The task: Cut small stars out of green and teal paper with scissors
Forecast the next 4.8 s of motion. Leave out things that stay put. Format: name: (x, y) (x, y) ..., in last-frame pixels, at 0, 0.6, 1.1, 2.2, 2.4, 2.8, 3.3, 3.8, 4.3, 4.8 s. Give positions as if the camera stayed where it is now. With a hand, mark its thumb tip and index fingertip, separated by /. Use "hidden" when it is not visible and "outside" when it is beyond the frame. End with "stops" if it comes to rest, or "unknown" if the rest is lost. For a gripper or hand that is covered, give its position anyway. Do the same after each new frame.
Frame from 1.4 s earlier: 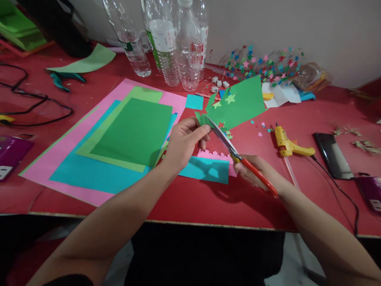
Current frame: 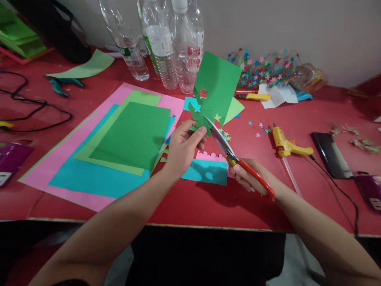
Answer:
green paper with star cutouts: (215, 91) (210, 91) (212, 90) (224, 134) (224, 134) (224, 134) (225, 134) (220, 134) stops
left hand: (206, 128)/(204, 132) (208, 128)/(205, 132) (207, 127)/(203, 131) (200, 121)/(200, 127) (199, 122)/(200, 127) stops

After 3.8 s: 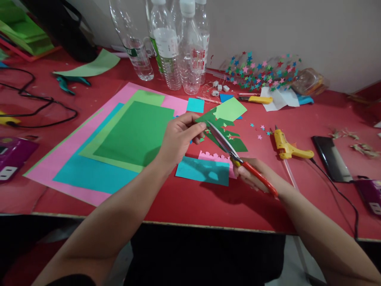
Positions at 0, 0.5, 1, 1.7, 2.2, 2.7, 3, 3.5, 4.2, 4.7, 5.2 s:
green paper with star cutouts: (224, 135) (224, 134) (224, 134) (233, 124) (233, 133) (236, 124) (234, 116) (235, 116) (236, 119) (214, 133) (204, 133)
right hand: (233, 171)/(242, 178) (233, 169)/(243, 176) (233, 169)/(244, 176) (235, 168)/(239, 178) (238, 170)/(245, 178) (232, 168)/(239, 179) (230, 166)/(233, 179) (231, 167)/(234, 179) (229, 168)/(241, 177) (229, 167)/(238, 178) (230, 172)/(243, 178)

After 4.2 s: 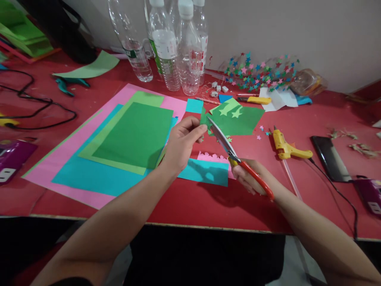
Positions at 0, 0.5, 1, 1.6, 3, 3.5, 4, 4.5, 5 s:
green paper with star cutouts: (235, 119) (213, 134) (202, 134) (202, 134) (203, 137) (220, 135) (217, 136) (215, 136) (213, 137)
left hand: (207, 127)/(202, 133) (200, 121)/(199, 126) (199, 123)/(199, 126) (200, 123)/(202, 127) (201, 125)/(200, 128) (205, 128)/(207, 129) (206, 128)/(206, 125) (208, 130)/(207, 128) (206, 129)/(206, 128)
right hand: (228, 168)/(240, 177) (229, 168)/(237, 178) (229, 173)/(242, 178) (229, 171)/(241, 178) (228, 172)/(241, 177) (233, 170)/(233, 181) (230, 170)/(237, 181) (229, 171)/(240, 178) (229, 171)/(241, 178)

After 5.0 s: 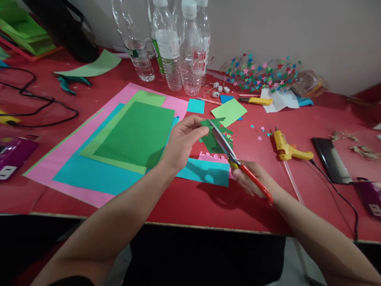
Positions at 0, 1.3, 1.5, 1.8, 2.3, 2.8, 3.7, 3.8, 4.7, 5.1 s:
green paper with star cutouts: (214, 137) (202, 130) (202, 131) (202, 132) (204, 135) (203, 136) (202, 136) (203, 136) (203, 136) (210, 137)
left hand: (208, 129)/(208, 128) (201, 121)/(201, 125) (202, 122)/(202, 126) (203, 123)/(202, 128) (204, 125)/(203, 128) (204, 125)/(203, 129) (204, 127)/(203, 130) (205, 127)/(203, 131) (204, 126)/(203, 131) (207, 128)/(206, 133)

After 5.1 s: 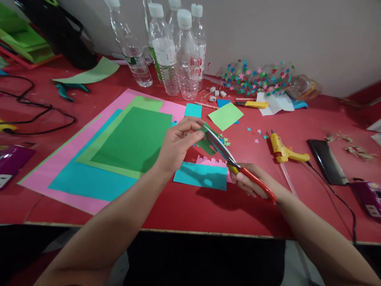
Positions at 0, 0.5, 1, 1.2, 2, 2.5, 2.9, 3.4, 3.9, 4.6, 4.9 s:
red-handled scissors: (234, 164) (232, 167) (231, 167) (231, 167) (250, 147) (265, 137) (261, 138) (258, 140) (256, 143) (242, 151) (240, 153)
green paper with star cutouts: (207, 143) (210, 144) (208, 147) (209, 147) (229, 167) (239, 157) (236, 158) (234, 161) (223, 165) (205, 130) (198, 130)
left hand: (203, 134)/(203, 139) (205, 134)/(206, 137) (205, 134)/(205, 139) (206, 134)/(205, 139) (224, 148)/(220, 151) (217, 148)/(214, 152) (218, 142)/(215, 139) (235, 147)/(230, 154) (229, 159)/(232, 153) (209, 128)/(208, 123) (203, 125)/(200, 125)
right hand: (232, 176)/(238, 185) (229, 175)/(234, 186) (228, 175)/(234, 185) (226, 175)/(235, 185) (235, 161)/(245, 170) (247, 149)/(259, 163) (244, 151)/(255, 163) (241, 153)/(252, 165) (239, 154)/(242, 163) (232, 165)/(242, 166) (231, 171)/(241, 168)

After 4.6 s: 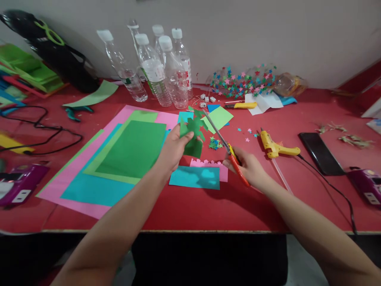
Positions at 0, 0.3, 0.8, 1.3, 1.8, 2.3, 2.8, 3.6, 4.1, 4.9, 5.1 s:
red-handled scissors: (229, 149) (227, 151) (224, 159) (225, 160) (225, 160) (223, 160) (224, 159) (225, 157) (225, 160) stops
green paper with star cutouts: (192, 133) (185, 134) (186, 135) (191, 140) (190, 140) (190, 141) (190, 140) (192, 139) (199, 141) (192, 145) (192, 145)
left hand: (195, 132)/(195, 127) (189, 129)/(187, 130) (191, 131)/(192, 135) (196, 135)/(197, 142) (196, 135)/(196, 139) (196, 136)/(195, 140) (197, 136)/(195, 140) (192, 132)/(193, 129) (194, 135)/(189, 135) (189, 135)/(186, 136) (189, 135)/(186, 136)
right hand: (221, 163)/(231, 163) (220, 169)/(230, 165) (218, 172)/(231, 172) (218, 172)/(233, 174) (221, 169)/(235, 174) (219, 171)/(232, 175) (218, 172)/(233, 174) (220, 168)/(231, 174) (222, 167)/(234, 181) (220, 171)/(231, 176) (219, 171)/(231, 177)

